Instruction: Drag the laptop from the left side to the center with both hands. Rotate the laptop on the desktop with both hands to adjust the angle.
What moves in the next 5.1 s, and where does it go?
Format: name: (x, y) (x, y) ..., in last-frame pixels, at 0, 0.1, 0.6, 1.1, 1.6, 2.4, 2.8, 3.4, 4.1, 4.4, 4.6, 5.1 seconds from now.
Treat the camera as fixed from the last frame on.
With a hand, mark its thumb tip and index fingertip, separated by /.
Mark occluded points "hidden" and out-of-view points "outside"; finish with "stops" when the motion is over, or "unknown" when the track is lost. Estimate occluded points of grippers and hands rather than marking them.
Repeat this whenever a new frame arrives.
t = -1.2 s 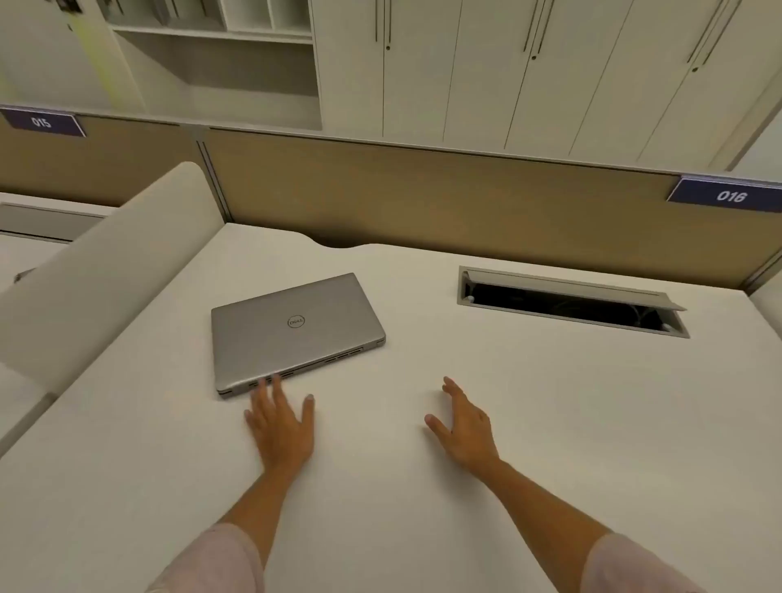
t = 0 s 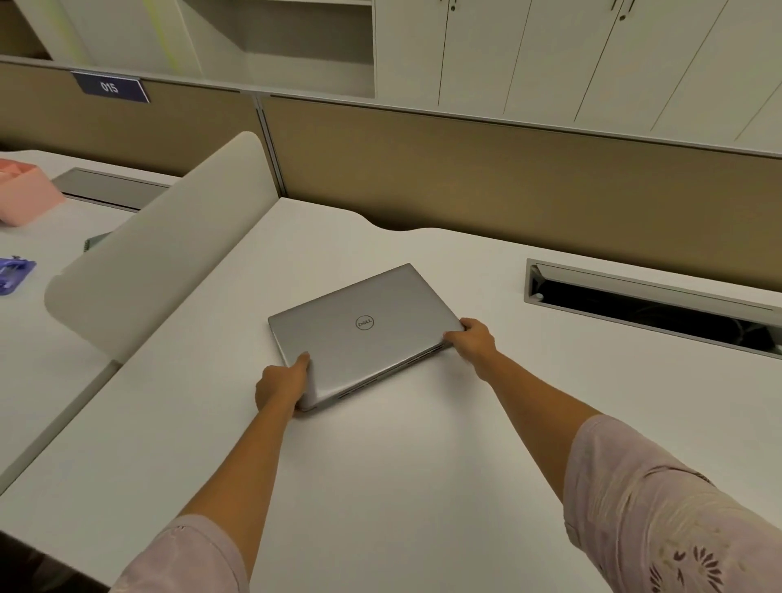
silver Dell laptop: (364, 328) (371, 334) (406, 383) (418, 412) (416, 416) (508, 435) (519, 449) (525, 451) (522, 452) (531, 452) stops
left hand: (307, 356)/(292, 382) (311, 359)/(296, 390) (339, 405)/(326, 453) (344, 430)/(323, 470) (358, 433)/(319, 465) (446, 398)/(400, 400) (470, 386)/(430, 380) (468, 437)/(408, 407) (474, 418)/(468, 416) (463, 378)/(462, 379) (487, 351)/(484, 361) (470, 370)/(438, 361)
right hand: (448, 338)/(451, 328) (457, 341)/(461, 328) (503, 378)/(512, 377) (521, 413)/(536, 414) (477, 394)/(505, 386) (576, 479)/(611, 499) (563, 535)/(595, 552) (638, 504)/(647, 502) (573, 445)/(582, 427) (602, 475)/(605, 466) (584, 496)/(596, 494) (623, 456)/(628, 449)

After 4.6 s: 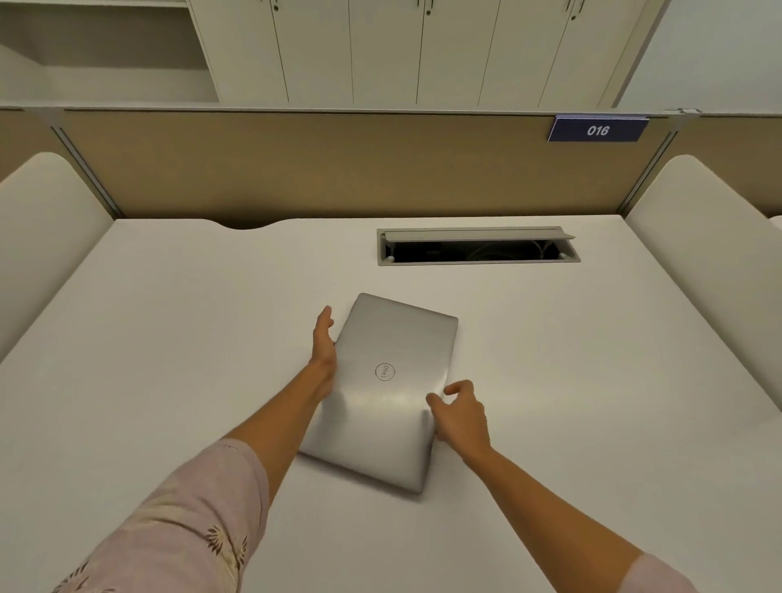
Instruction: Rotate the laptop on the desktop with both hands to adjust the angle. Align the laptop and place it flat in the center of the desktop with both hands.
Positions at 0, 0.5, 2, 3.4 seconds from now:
silver Dell laptop: (384, 378) (385, 377) (394, 364) (406, 364)
left hand: (331, 306)/(340, 319) (323, 327)/(301, 330) (314, 331)/(291, 370) (371, 419)/(361, 384)
right hand: (432, 397)/(444, 393) (455, 357)/(460, 352) (469, 371)/(486, 360) (440, 420)/(438, 384)

